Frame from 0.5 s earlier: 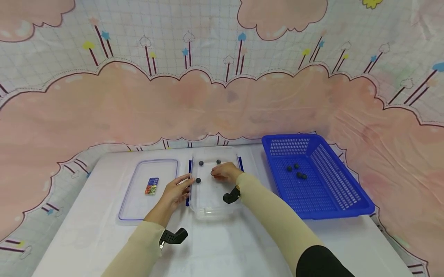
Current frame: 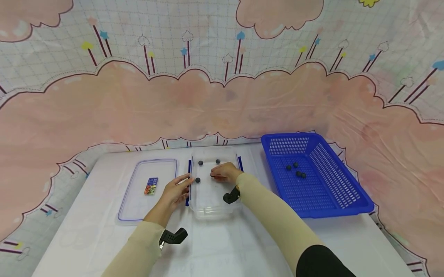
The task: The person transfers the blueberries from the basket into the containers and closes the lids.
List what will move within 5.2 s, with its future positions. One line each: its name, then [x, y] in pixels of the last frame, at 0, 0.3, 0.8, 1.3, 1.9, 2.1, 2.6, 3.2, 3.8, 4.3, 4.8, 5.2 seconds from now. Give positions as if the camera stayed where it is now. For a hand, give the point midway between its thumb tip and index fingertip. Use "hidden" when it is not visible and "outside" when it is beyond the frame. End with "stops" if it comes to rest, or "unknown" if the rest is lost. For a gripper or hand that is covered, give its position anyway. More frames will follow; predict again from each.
dark blueberry: [212, 175] [204, 181] stops
dark blueberry: [303, 175] [303, 175] [303, 175] [303, 175] [303, 175] [303, 175] [303, 174] [303, 172] [295, 168] [289, 168] [286, 164] [284, 165]
right hand: [207, 173] [206, 168] [238, 141] [289, 150] [304, 170] [303, 172] [301, 174] [298, 170] [290, 166] [284, 165] [281, 163] [280, 163]

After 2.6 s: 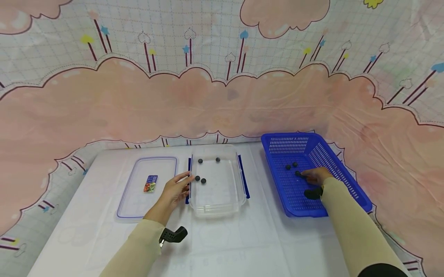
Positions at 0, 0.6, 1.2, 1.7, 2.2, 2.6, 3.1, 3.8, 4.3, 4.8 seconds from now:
dark blueberry: [303, 175] [303, 173] [296, 169] [290, 169] [287, 166] [285, 167] [283, 165] [277, 164] [273, 164] [266, 163]
right hand: [301, 174] [298, 171] [291, 167] [285, 166] [282, 163] [281, 164] [278, 162] [272, 160] [268, 160] [261, 160]

